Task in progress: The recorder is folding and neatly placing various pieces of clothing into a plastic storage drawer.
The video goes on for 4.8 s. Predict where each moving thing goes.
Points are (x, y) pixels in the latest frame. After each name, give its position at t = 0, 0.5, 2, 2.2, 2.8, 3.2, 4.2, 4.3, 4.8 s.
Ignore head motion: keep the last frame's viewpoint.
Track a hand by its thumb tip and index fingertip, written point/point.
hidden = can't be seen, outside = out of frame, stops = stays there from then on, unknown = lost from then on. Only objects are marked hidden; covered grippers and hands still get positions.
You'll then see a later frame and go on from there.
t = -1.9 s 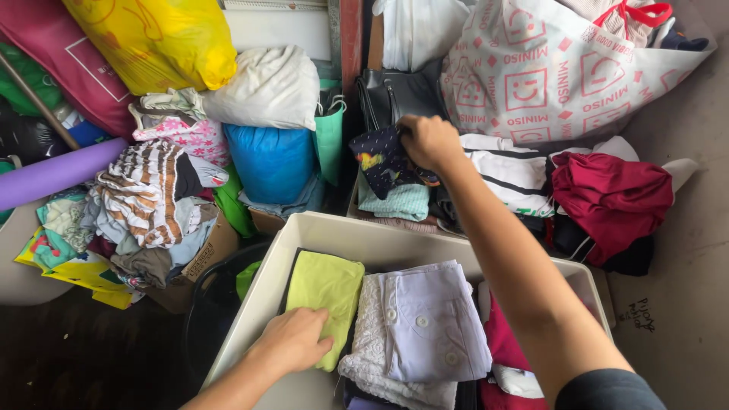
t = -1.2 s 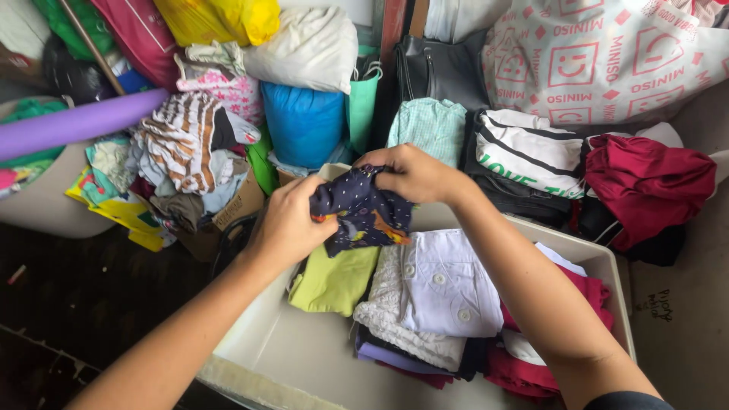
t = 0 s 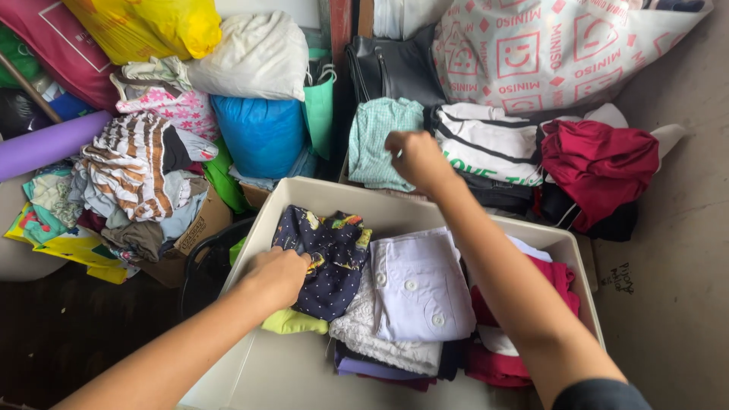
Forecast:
navy polka-dot garment: (325, 262) (376, 292) stops
mint checked garment: (382, 141) (394, 137) (315, 283) (317, 278) (314, 298) (317, 361) stops
brown garment: hidden hidden (396, 173) (396, 173) (396, 173) (397, 161) (391, 149) (385, 155) (345, 262)
left hand: (290, 279)/(304, 260) (340, 212)/(329, 194) (269, 310)/(300, 285) (274, 321)/(298, 289) (332, 300)/(327, 240) (369, 176)/(358, 171) (369, 152)/(368, 145) (366, 150)/(362, 137) (295, 284)/(300, 250)
right hand: (392, 163)/(384, 154) (406, 189)/(382, 166) (355, 316)/(317, 283) (328, 356)/(309, 293) (359, 282)/(347, 266) (404, 210)/(393, 171) (410, 148)/(402, 139) (405, 137)/(398, 129) (349, 290)/(339, 269)

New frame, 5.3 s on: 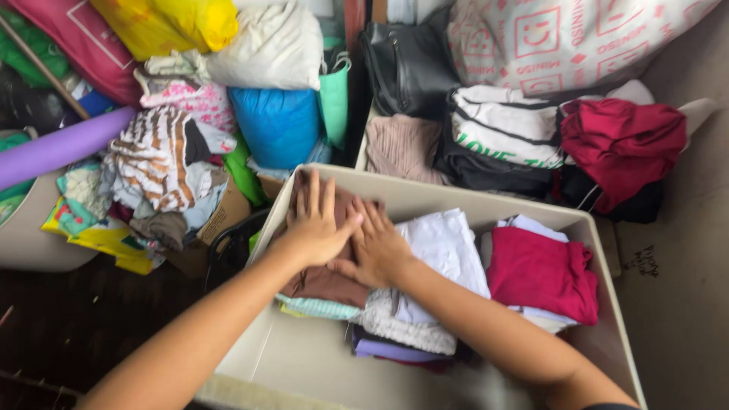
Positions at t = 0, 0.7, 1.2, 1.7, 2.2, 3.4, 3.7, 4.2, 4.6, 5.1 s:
brown garment: (325, 245) (332, 246) (333, 239) (332, 243) (345, 303) stops
pale pink ribbed garment: (402, 147) (401, 145) (397, 138) (400, 117) (325, 111) (347, 232) (348, 222) stops
white printed shirt with black trim: (506, 126) (506, 126) (506, 126) (506, 126) (506, 126) (506, 126) (492, 121) stops
left hand: (355, 220)/(328, 180) (368, 241)/(334, 200) (371, 238)/(334, 199) (372, 240)/(336, 200) (277, 166)/(279, 165) (355, 215)/(345, 191) (433, 171)/(431, 154) (480, 163)/(502, 130) (480, 139)/(483, 113) (477, 128)/(485, 122)
right hand: (331, 254)/(349, 197) (415, 186)/(389, 153) (407, 183)/(385, 142) (405, 136)/(411, 105) (351, 183)/(343, 134) (358, 232)/(373, 189) (492, 152)/(496, 128) (524, 174)/(521, 137) (534, 150)/(529, 131) (530, 145)/(524, 123)

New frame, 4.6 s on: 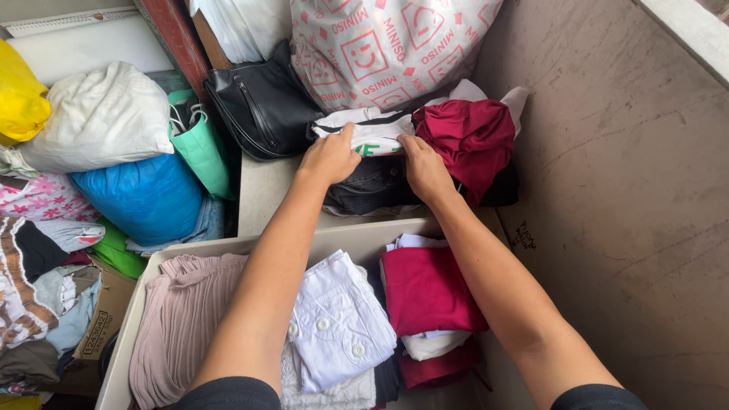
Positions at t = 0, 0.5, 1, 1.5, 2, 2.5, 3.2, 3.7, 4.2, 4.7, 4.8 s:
white printed shirt with black trim: (367, 132) (366, 132) (309, 241) (211, 312) (170, 325) (172, 316) (212, 326) (214, 318) (194, 316) stops
stack of folded dark grey jeans: (371, 184) (371, 184) (371, 184) (371, 184) (371, 184) (371, 184) (371, 184) (371, 184) (360, 151) (355, 136) (360, 136)
left hand: (357, 155)/(353, 127) (350, 145)/(356, 136) (280, 221)/(278, 200) (175, 329)/(167, 294) (202, 401)/(200, 351) (234, 334)/(172, 303) (241, 349)/(172, 312) (245, 357)/(177, 313) (329, 143)/(313, 162) (304, 116)/(315, 152) (302, 128)/(312, 155)
right hand: (409, 156)/(399, 138) (402, 154)/(390, 134) (355, 244)/(337, 200) (257, 291)/(227, 270) (258, 266)/(217, 268) (193, 302)/(187, 253) (195, 319)/(179, 276) (209, 302)/(196, 259) (399, 192)/(400, 146) (379, 173)/(381, 127) (385, 152)/(393, 119)

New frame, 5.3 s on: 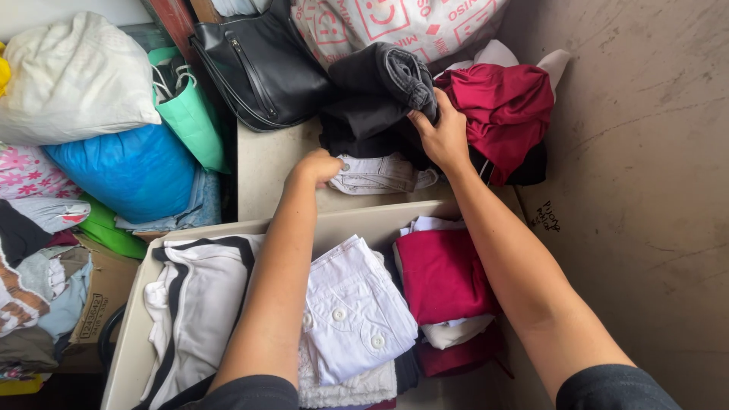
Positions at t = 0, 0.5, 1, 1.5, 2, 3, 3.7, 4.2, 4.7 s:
stack of folded dark grey jeans: (378, 112) (375, 111) (364, 127) (366, 134) (369, 137) (304, 160) (288, 154) stops
crumpled crimson garment: (499, 110) (499, 110) (499, 110) (499, 110) (499, 110) (453, 111) (473, 113) (473, 107) (451, 117)
left hand: (336, 162)/(327, 164) (335, 116)/(337, 134) (311, 108)/(337, 134) (334, 118)/(349, 148) (347, 127)/(356, 146) (257, 149)/(264, 162) (462, 109)/(423, 126) (455, 102)/(430, 121) (431, 99)/(424, 111)
right hand: (410, 113)/(423, 89) (401, 122)/(415, 94) (381, 186)/(371, 124) (378, 144)/(387, 122) (386, 137)/(418, 110) (439, 97)/(437, 92) (493, 91)/(503, 69) (532, 106)/(521, 126) (495, 118)/(483, 145)

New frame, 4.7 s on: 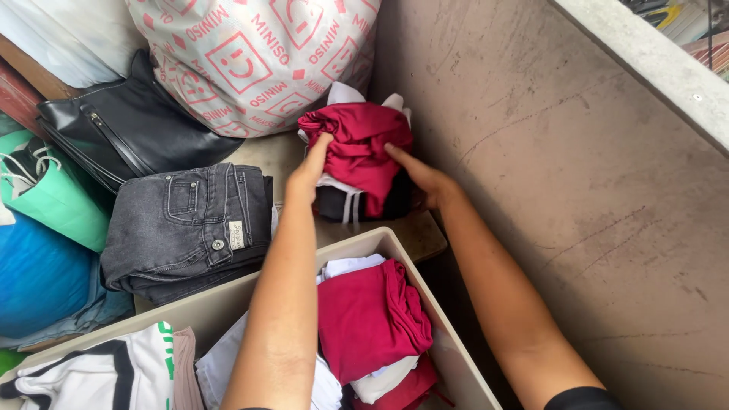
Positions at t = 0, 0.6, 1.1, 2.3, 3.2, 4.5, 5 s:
crumpled crimson garment: (358, 146) (349, 145) (346, 152) (377, 173) (379, 201) outside outside
white folded garment: (359, 97) (359, 97) (359, 97) (359, 97) (359, 97) (359, 97) (377, 161)
left hand: (330, 134)/(332, 144) (324, 123)/(291, 117) (305, 111)/(309, 99) (370, 171)/(347, 139) (364, 222)/(352, 193) outside (338, 156)/(322, 155)
right hand: (391, 144)/(395, 165) (372, 127)/(386, 99) (359, 109)/(353, 95) (396, 166)/(426, 138) (404, 225)/(398, 190) outside (396, 149)/(412, 165)

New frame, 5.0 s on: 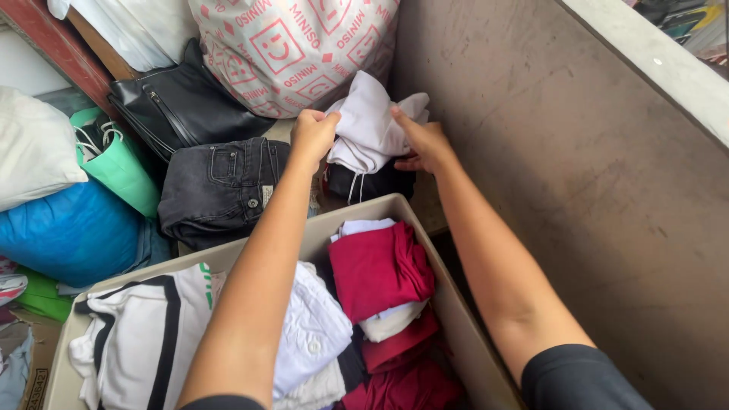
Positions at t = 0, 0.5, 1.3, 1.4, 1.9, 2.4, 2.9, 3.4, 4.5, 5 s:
white folded garment: (374, 117) (383, 110) (405, 389) (408, 393) (418, 405) (399, 376) (399, 376) (399, 376) (399, 376) hidden
white drawstring garment: (355, 158) (355, 158) (355, 158) (355, 158) (355, 158) (360, 107) (352, 103) (356, 121) (375, 312) outside
left hand: (341, 115)/(326, 116) (346, 114)/(347, 117) (368, 399)/(370, 394) outside outside/(381, 397) (373, 151)/(361, 122) (362, 135)/(354, 121) (337, 122)/(333, 134) (334, 327)/(336, 300) outside
right hand: (393, 111)/(410, 130) (410, 118)/(417, 103) (425, 365)/(419, 331) (432, 359)/(426, 332) outside/(409, 375) (413, 132)/(411, 140) (395, 109)/(402, 104) (371, 90)/(372, 95) (419, 309)/(402, 282) (453, 409)/(428, 403)

